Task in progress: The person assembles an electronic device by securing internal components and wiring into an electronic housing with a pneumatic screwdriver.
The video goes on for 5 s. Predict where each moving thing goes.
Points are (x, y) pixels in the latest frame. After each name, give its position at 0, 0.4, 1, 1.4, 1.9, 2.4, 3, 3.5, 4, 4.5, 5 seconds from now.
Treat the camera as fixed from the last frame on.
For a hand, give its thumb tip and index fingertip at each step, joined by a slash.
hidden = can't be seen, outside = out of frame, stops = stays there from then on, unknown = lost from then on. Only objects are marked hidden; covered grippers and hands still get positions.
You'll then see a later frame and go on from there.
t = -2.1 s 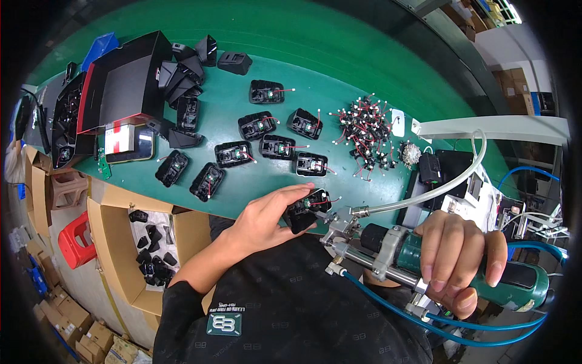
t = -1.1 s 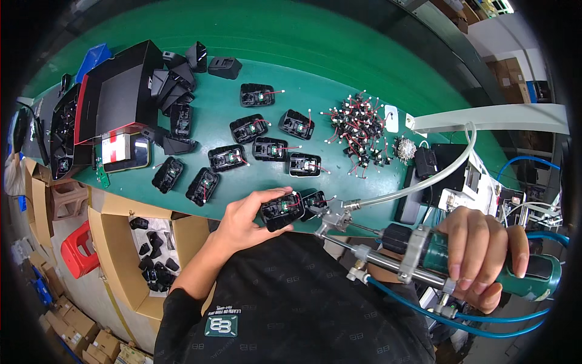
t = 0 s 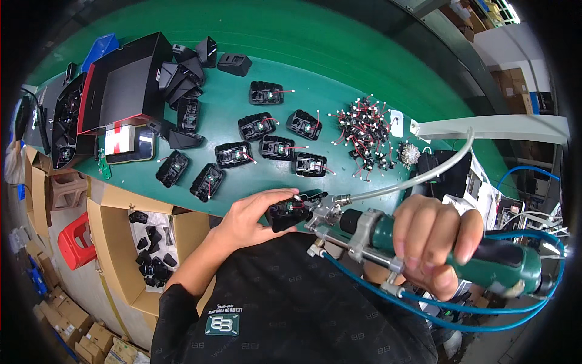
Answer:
green pneumatic screwdriver: (414, 240) (420, 220) (410, 225) (414, 264) (412, 256) (407, 254) (413, 243) (401, 250) (441, 222) (437, 217) (430, 227)
black housing with circuit board: (288, 213) (270, 198) stops
black housing with circuit board: (207, 182) (207, 182) (212, 185) (261, 205) (276, 211) (279, 209) (277, 216) (275, 222) (290, 171) stops
black housing with circuit board: (276, 147) (276, 147) (276, 147) (276, 147) (276, 147) (276, 147) (276, 147) (276, 147) (276, 147) (276, 147) (295, 176)
left hand: (294, 229)/(291, 194) (274, 217)/(267, 183) (217, 198)/(195, 179) (262, 211)/(253, 186) (263, 220)/(271, 190) (277, 222)/(274, 190) unknown
right hand: (429, 285)/(468, 248) (465, 269)/(513, 199) (460, 277)/(505, 219) (453, 329)/(515, 277) (445, 319)/(491, 284) (434, 316)/(479, 286) (461, 295)/(502, 252) (438, 312)/(468, 279) (494, 279)/(535, 216) (477, 266)/(514, 212) (474, 283)/(523, 236)

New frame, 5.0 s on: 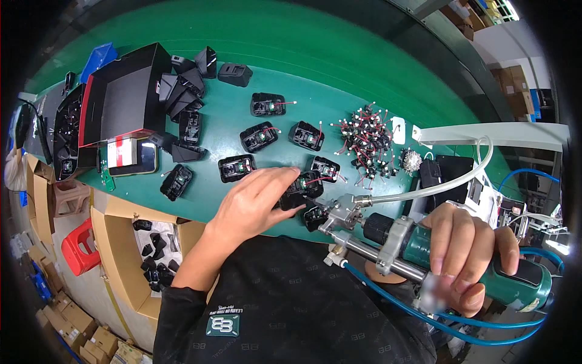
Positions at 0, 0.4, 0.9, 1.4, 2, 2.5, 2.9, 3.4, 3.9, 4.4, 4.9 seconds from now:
green pneumatic screwdriver: (431, 248) (425, 249) (434, 267) (439, 247) (422, 246) (426, 242) (410, 231) (421, 251) (408, 255) (403, 257) (439, 268)
black housing with circuit board: (301, 189) (307, 198) (303, 210) (299, 213) (300, 217) (237, 213) (234, 198) stops
black housing with circuit board: (237, 167) (237, 167) (237, 167) (237, 167) (237, 167) (237, 167) (237, 167) (249, 182) (289, 204) (292, 206) (285, 208)
left hand: (293, 204)/(294, 171) (299, 214)/(302, 179) (302, 222)/(300, 188) (302, 229)/(303, 191) (304, 229)/(307, 194) (255, 227)/(245, 199) (234, 188)/(229, 149) (255, 192)/(250, 163) (296, 216)/(295, 181) (297, 215)/(297, 183) (292, 220)/(292, 188)
right hand: (469, 301)/(519, 259) (463, 300)/(495, 269) (464, 324)/(511, 286) (484, 298)/(514, 254) (461, 294)/(489, 262) (471, 303)/(523, 250) (459, 282)/(510, 222) (464, 310)/(515, 268) (452, 308)/(490, 274) (439, 316)/(474, 286) (476, 332)/(525, 290)

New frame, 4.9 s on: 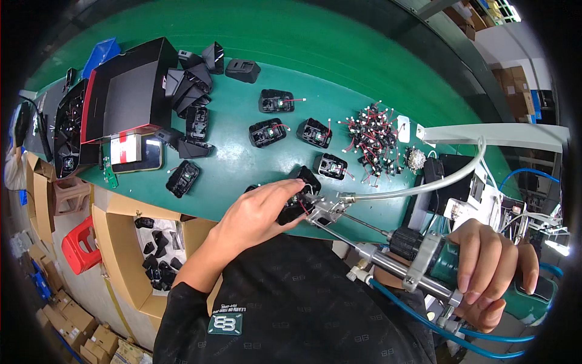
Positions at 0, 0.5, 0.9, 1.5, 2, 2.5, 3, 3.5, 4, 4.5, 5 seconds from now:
green pneumatic screwdriver: (450, 261) (436, 245) (426, 244) (450, 246) (428, 236) (442, 270) (424, 268) (418, 273) (445, 272) (436, 252) (428, 256)
black housing with circuit board: (296, 206) (297, 209) (298, 218) (270, 186) (264, 167) stops
black housing with circuit board: (183, 178) (183, 178) (183, 178) (183, 178) (183, 178) (261, 208) (297, 219) (299, 225) (303, 218) (306, 221) (307, 228)
left hand: (300, 218)/(301, 186) (299, 221)/(302, 186) (302, 225)/(305, 194) (273, 201)/(274, 161) (199, 189)/(159, 171) (274, 217)/(258, 185) (304, 226)/(300, 191) (307, 231)/(302, 196) (310, 227)/(307, 195) (309, 230)/(307, 199) (311, 233)/(312, 204)
right hand: (486, 320)/(530, 279) (480, 295)/(514, 254) (473, 288)/(504, 251) (484, 300)/(528, 253) (469, 293)/(517, 242) (474, 332)/(525, 291) (446, 325)/(491, 301) (442, 333)/(482, 311) (475, 320)/(512, 290) (476, 300)/(506, 268) (457, 303)/(488, 274)

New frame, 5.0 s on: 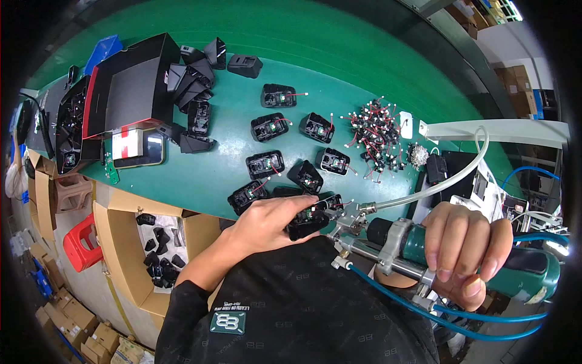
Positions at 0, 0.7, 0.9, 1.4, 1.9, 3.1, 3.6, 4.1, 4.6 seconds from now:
green pneumatic screwdriver: (429, 248) (452, 231) (448, 226) (451, 239) (438, 245) (460, 265) (441, 242) (481, 217) (480, 216)
black housing with circuit board: (307, 221) (285, 176) stops
black housing with circuit board: (269, 126) (269, 126) (268, 129) (284, 151) (313, 194) (307, 204) (314, 212) (304, 208) (309, 213)
left hand: (312, 228)/(312, 198) (288, 175)/(279, 128) (269, 148)/(262, 114) (287, 164)/(285, 130) (315, 204)/(319, 169) (309, 214)/(312, 180) (314, 222)/(321, 189) (308, 221)/(311, 186) (312, 224)/(317, 190)
right hand: (460, 296)/(491, 266) (484, 276)/(519, 232) (480, 271)/(515, 228) (486, 289)/(525, 248) (472, 297)/(514, 259) (482, 323)/(522, 294) (478, 289)/(506, 259) (519, 256)/(529, 220) (514, 246)/(523, 208)

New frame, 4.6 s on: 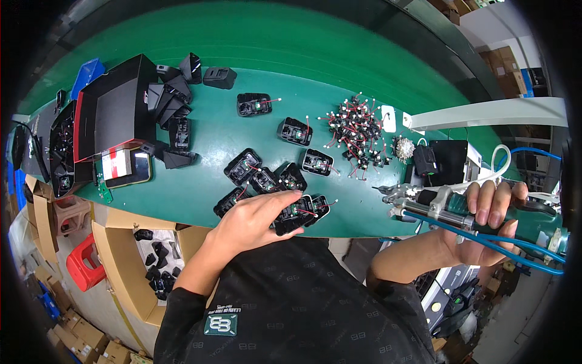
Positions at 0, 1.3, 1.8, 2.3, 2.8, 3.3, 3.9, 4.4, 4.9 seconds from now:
green pneumatic screwdriver: (468, 206) (486, 209) (505, 190) (486, 168) (488, 158) (497, 175) (510, 236) (512, 226) (510, 197)
black housing with circuit board: (294, 217) (301, 219) (292, 215) (293, 209) (304, 225) (301, 232) (390, 226) (397, 205) (399, 203)
left hand: (297, 227)/(297, 193) (298, 232)/(300, 197) (278, 227)/(280, 191) (275, 210)/(279, 176) (277, 220)/(282, 187) (278, 227)/(282, 195) (355, 232)/(376, 205) (369, 216)/(385, 192) (368, 215)/(386, 191)
right hand: (508, 236)/(516, 193) (514, 217)/(521, 178) (495, 187)/(502, 164) (472, 157)/(478, 147) (474, 154)/(480, 138) (485, 159)/(494, 145) (518, 258)/(534, 206) (524, 241)/(532, 210) (519, 195)/(523, 168)

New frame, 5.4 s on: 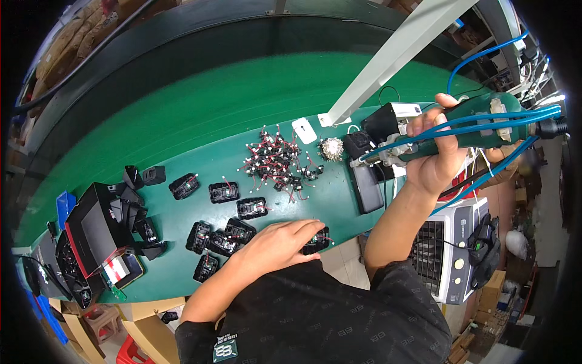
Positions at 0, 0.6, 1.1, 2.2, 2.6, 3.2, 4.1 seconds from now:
green pneumatic screwdriver: (436, 135) (369, 241) (357, 238) (353, 229) (357, 233) (328, 243) (348, 258)
black housing with circuit board: (315, 239) (254, 249) (249, 251) (186, 227) (167, 219) stops
black housing with circuit board: (224, 192) (224, 192) (224, 192) (224, 192) (225, 190) (256, 231) (261, 243)
left hand: (315, 256)/(318, 224) (289, 257)/(277, 226) (289, 258)/(275, 227) (217, 220)/(199, 191) (227, 204)/(216, 177) (268, 242)/(245, 216) (268, 253)/(251, 229)
right hand: (442, 127)/(441, 93) (426, 282)/(452, 222) (416, 277)/(435, 215) (409, 270)/(427, 206) (410, 279)/(431, 219) (379, 286)/(405, 233) (403, 304)/(423, 263)

